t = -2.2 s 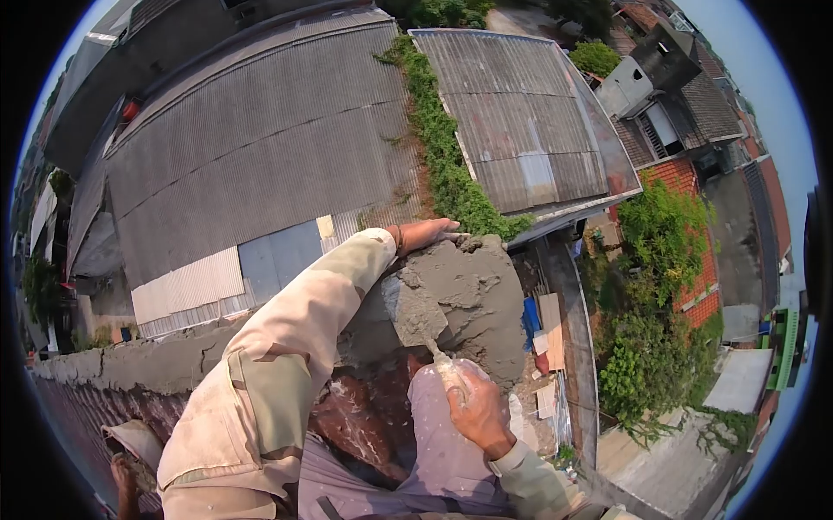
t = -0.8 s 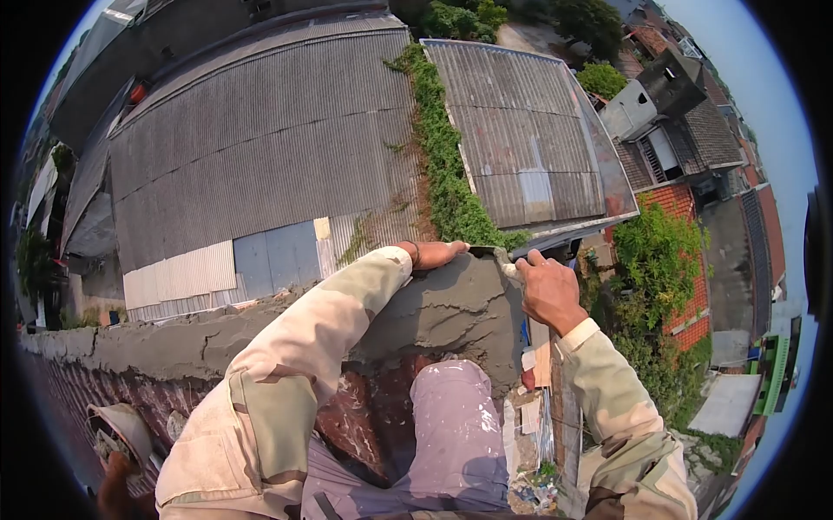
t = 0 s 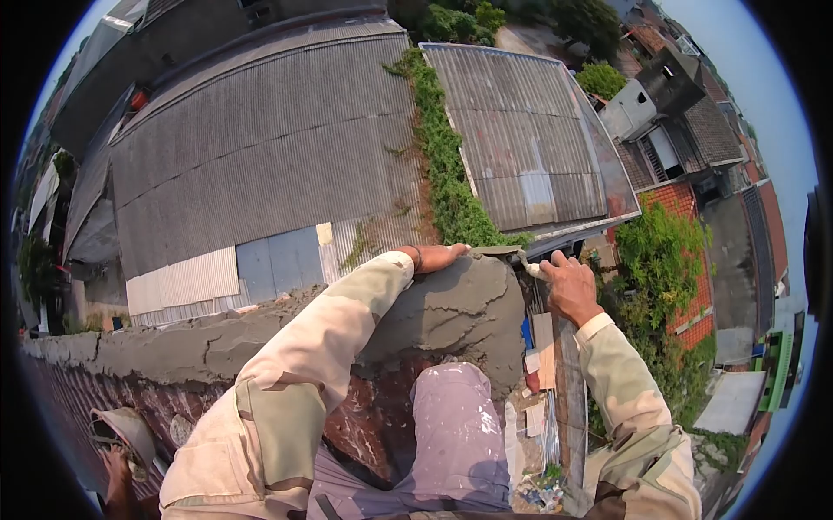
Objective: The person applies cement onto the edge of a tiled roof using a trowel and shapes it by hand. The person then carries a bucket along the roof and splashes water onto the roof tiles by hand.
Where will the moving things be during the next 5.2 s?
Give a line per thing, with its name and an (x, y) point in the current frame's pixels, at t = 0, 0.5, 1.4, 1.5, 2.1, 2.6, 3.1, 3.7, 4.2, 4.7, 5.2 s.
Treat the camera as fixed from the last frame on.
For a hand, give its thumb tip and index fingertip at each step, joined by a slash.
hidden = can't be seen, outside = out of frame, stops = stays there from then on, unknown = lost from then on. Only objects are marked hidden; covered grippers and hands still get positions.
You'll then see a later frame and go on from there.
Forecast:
steel trowel with pale handle: (510, 255) (499, 256) (460, 265) (455, 268) (409, 283) (433, 301) (375, 338) (514, 304) (330, 368) (462, 326) (463, 327)
left hand: (466, 245)/(464, 255) (461, 242)/(458, 254) (423, 251)/(427, 268) (410, 246)/(424, 267) (411, 232)/(422, 255) (421, 244)/(422, 255) (415, 242)/(419, 259) (421, 249)/(422, 258) (412, 252)/(414, 260) stops
right hand: (556, 285)/(547, 271) (541, 288)/(534, 269) (505, 307)/(498, 291) (499, 310)/(491, 293) (449, 322)/(445, 306) (484, 355)/(481, 332) (422, 390)/(423, 381) (523, 354)/(522, 351) (361, 422)/(363, 411) (486, 386)/(492, 369) (475, 386)/(471, 385)

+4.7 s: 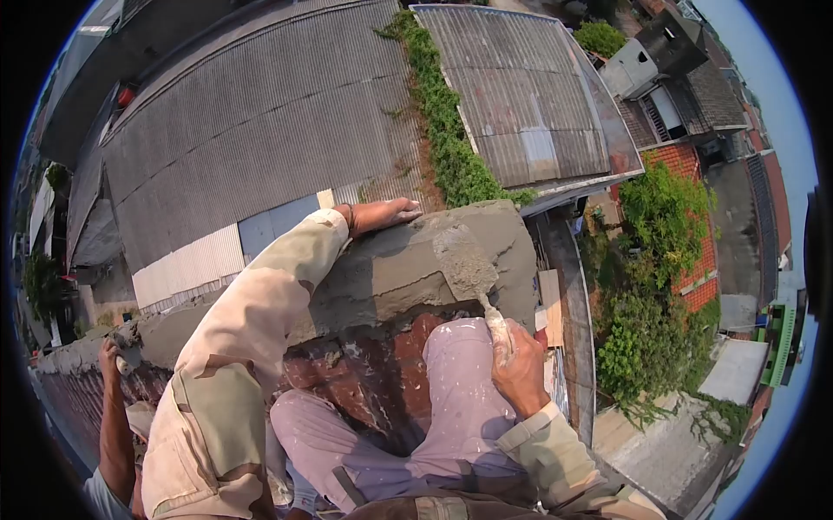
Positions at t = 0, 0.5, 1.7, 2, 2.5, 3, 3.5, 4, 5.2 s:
steel trowel with pale handle: (474, 278) (475, 279) (323, 311) (275, 341) (504, 275) (518, 288) (245, 347) (406, 275) (512, 191)
left hand: (414, 204)/(415, 211) (415, 204)/(419, 212) (318, 215)/(331, 239) (302, 222)/(320, 242) (373, 217)/(373, 222) (319, 226)/(333, 235) (160, 383)/(172, 341) (240, 373)/(218, 373) (266, 358)/(242, 366)
right hand: (502, 341)/(507, 322) (490, 341)/(486, 340) (351, 375)/(357, 369) (315, 393)/(324, 379) (528, 334)/(531, 321) (530, 339)/(521, 344) (284, 396)/(289, 386) (457, 351)/(460, 321) (559, 197)/(553, 185)

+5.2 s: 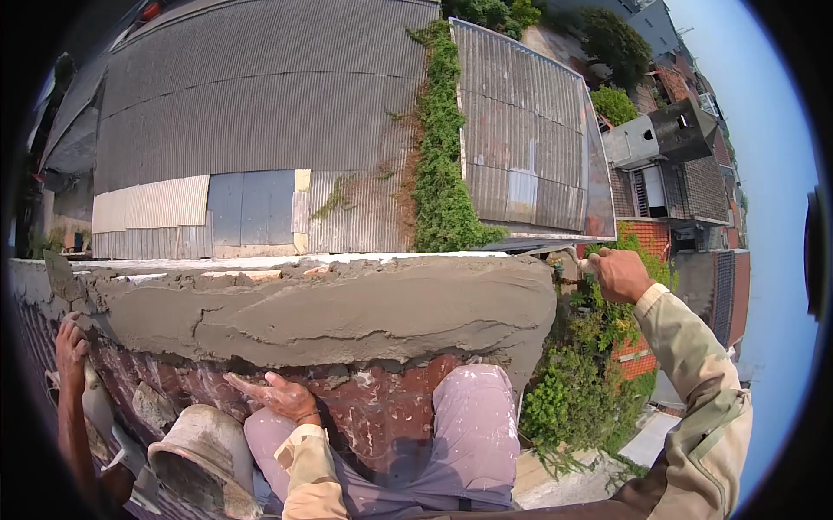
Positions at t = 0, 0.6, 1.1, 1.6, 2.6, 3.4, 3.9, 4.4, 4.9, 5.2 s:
steel trowel with pale handle: (562, 260) (395, 261) (219, 295) (191, 479) (217, 515) outside (215, 517) (308, 229) (297, 274) (286, 292)
white cement bucket: (206, 463) (206, 463) (206, 463) (206, 463) (211, 472) (207, 460) (210, 473) (205, 479) (221, 473) (226, 471)
left hand: (267, 374)/(230, 375) (261, 374)/(224, 374) (259, 378)/(221, 381) outside (186, 518)/(186, 513) (180, 507)/(179, 498) (175, 510)/(175, 495) (182, 510)/(166, 502) outside (206, 516)/outside
right hand: (603, 280)/(600, 267) (458, 285)/(469, 277) (300, 347)/(307, 326) (267, 517)/(249, 494) outside/(257, 519) outside outside/(285, 518) (398, 284)/(402, 254) (375, 299)/(370, 280) (342, 325)/(350, 313)

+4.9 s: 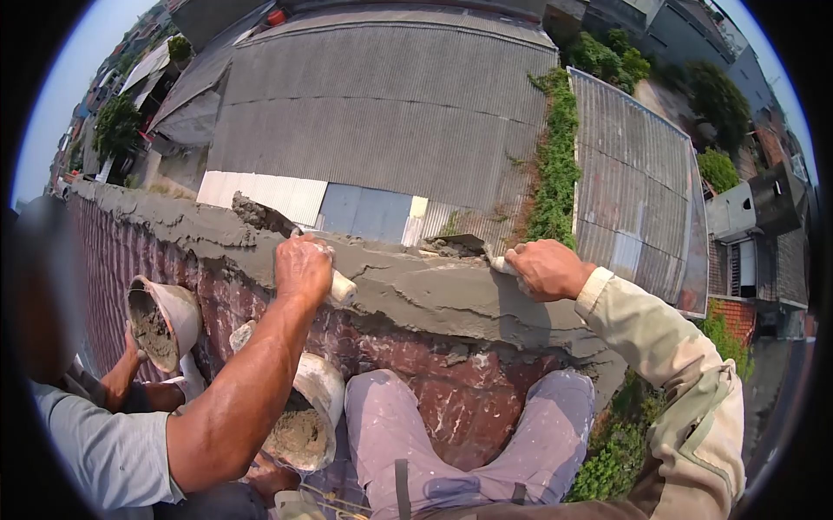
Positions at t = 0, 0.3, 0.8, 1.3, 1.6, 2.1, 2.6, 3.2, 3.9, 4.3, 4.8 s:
steel trowel with pale handle: (471, 248) (463, 257) (465, 259) (467, 260) (470, 261) (474, 263) (477, 275) (494, 224) (553, 250) (541, 288) (379, 326)
white cement bucket: (302, 416) (302, 419) (292, 416) (288, 413) (287, 412) (295, 421) (287, 412) (285, 413) (289, 413) (292, 411) (292, 406)
left hand: (255, 454)/(241, 452) (255, 453)/(243, 457) (255, 452)/(243, 449) (257, 454)/(246, 449) (261, 453)/(248, 448) (262, 453)/(253, 448) (263, 450)/(254, 452) (264, 460)/(252, 458) (267, 455)/(259, 450) (260, 447)/(254, 440) (262, 441)/(258, 438)
right hand: (526, 277)/(524, 264) (500, 289)/(506, 283) (503, 293)/(509, 283) (510, 300)/(514, 290) (515, 302)/(516, 292) (522, 314)/(519, 290) (517, 347)/(513, 314) (543, 270)/(536, 248) (595, 284)/(595, 276) (569, 367)/(558, 343) (408, 376)/(401, 382)

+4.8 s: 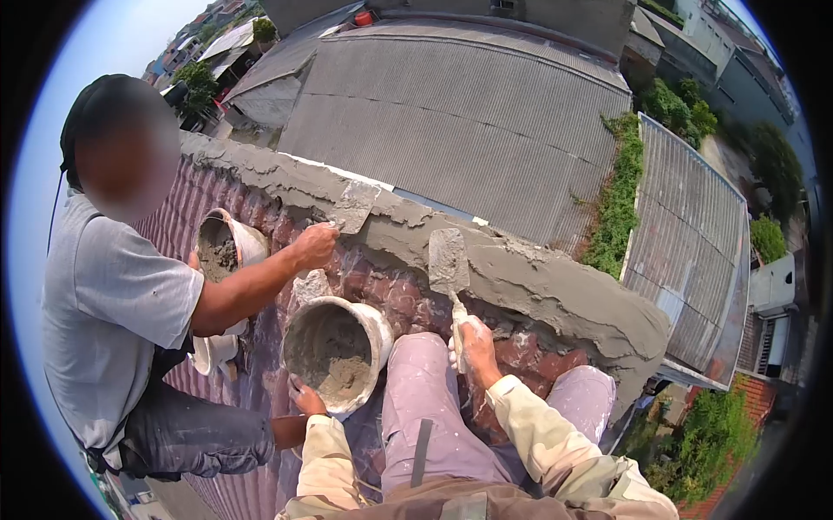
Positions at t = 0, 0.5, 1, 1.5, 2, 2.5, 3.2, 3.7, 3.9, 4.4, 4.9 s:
steel trowel with pale handle: (450, 276) (487, 275) (549, 301) (510, 291) (587, 326) (531, 300) (411, 261) (606, 318) (612, 328) (396, 251) (617, 329)
right hand: (464, 323)/(456, 330) (482, 317)/(489, 318) (536, 338)/(526, 346) (498, 338)/(507, 340) (572, 367)/(573, 373) (524, 339)/(512, 347) (411, 303)/(420, 310) (590, 353)/(585, 363) (598, 353)/(582, 365) (401, 290)/(409, 297) (606, 362)/(602, 372)

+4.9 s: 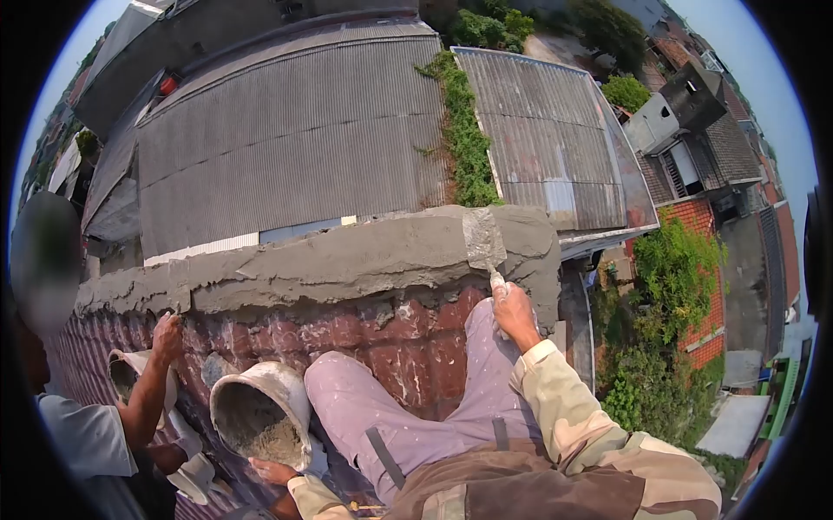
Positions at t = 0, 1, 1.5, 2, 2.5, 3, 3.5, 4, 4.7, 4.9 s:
steel trowel with pale handle: (487, 250) (378, 252) (548, 248) (485, 253) (461, 293) (510, 270) (479, 291) (385, 286) (359, 310) (321, 305)
left hand: (257, 459)/(244, 456) (258, 458)/(252, 459) (255, 459)/(244, 457) (351, 372)/(324, 354) (359, 337)/(326, 325) (354, 340)/(328, 326) (356, 338)/(329, 321) (354, 338)/(331, 324) (352, 339)/(330, 326) (353, 346)/(329, 332)
right hand: (495, 285)/(500, 295) (398, 287)/(411, 293) (565, 286)/(565, 295) (522, 306)/(530, 300) (498, 288)/(504, 285) (567, 281)/(568, 267) (532, 316)/(528, 297) (433, 298)/(435, 289) (402, 335)/(402, 318) (362, 313)/(368, 306)

